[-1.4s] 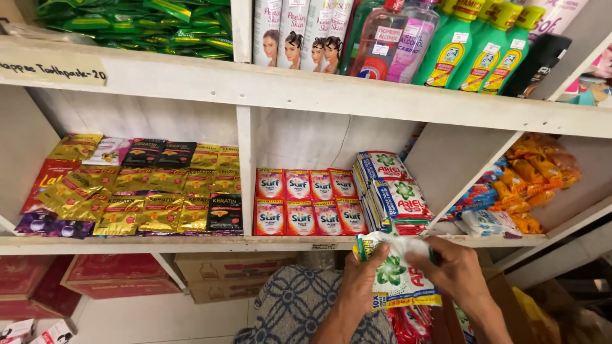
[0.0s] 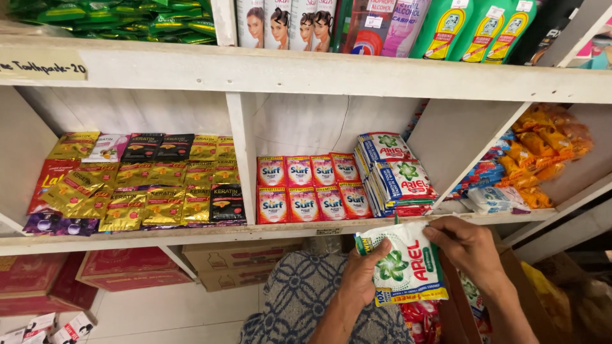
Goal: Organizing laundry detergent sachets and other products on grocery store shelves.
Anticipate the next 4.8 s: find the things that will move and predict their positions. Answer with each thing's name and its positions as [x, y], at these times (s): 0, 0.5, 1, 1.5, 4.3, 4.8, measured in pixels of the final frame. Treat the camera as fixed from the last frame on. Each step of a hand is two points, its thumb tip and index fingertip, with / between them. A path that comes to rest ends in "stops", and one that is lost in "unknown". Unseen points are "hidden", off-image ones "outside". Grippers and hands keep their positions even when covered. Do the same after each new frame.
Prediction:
white and green Ariel detergent sachet: [404, 264] [404, 261] [405, 253] [406, 257] [386, 143] [388, 142]
left hand: [388, 244]/[390, 239] [375, 238]/[389, 234] [374, 236]/[386, 236] [370, 234]/[372, 224] unknown
right hand: [428, 233]/[426, 231] [420, 243]/[424, 246] [418, 235]/[414, 229] [416, 249]/[411, 238] [401, 148]/[399, 149] [390, 153]/[391, 147]

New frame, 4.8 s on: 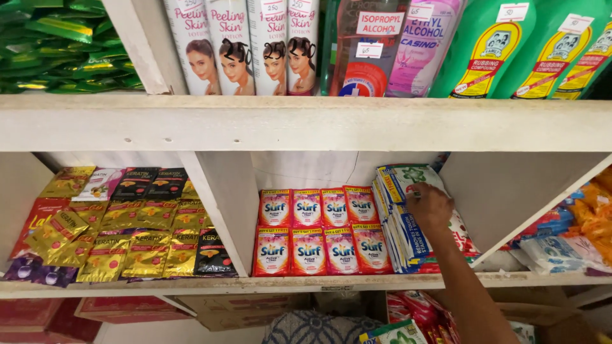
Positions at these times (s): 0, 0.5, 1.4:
right hand: [413, 195]/[415, 188] [421, 226]/[423, 217] [459, 338]/[451, 323]

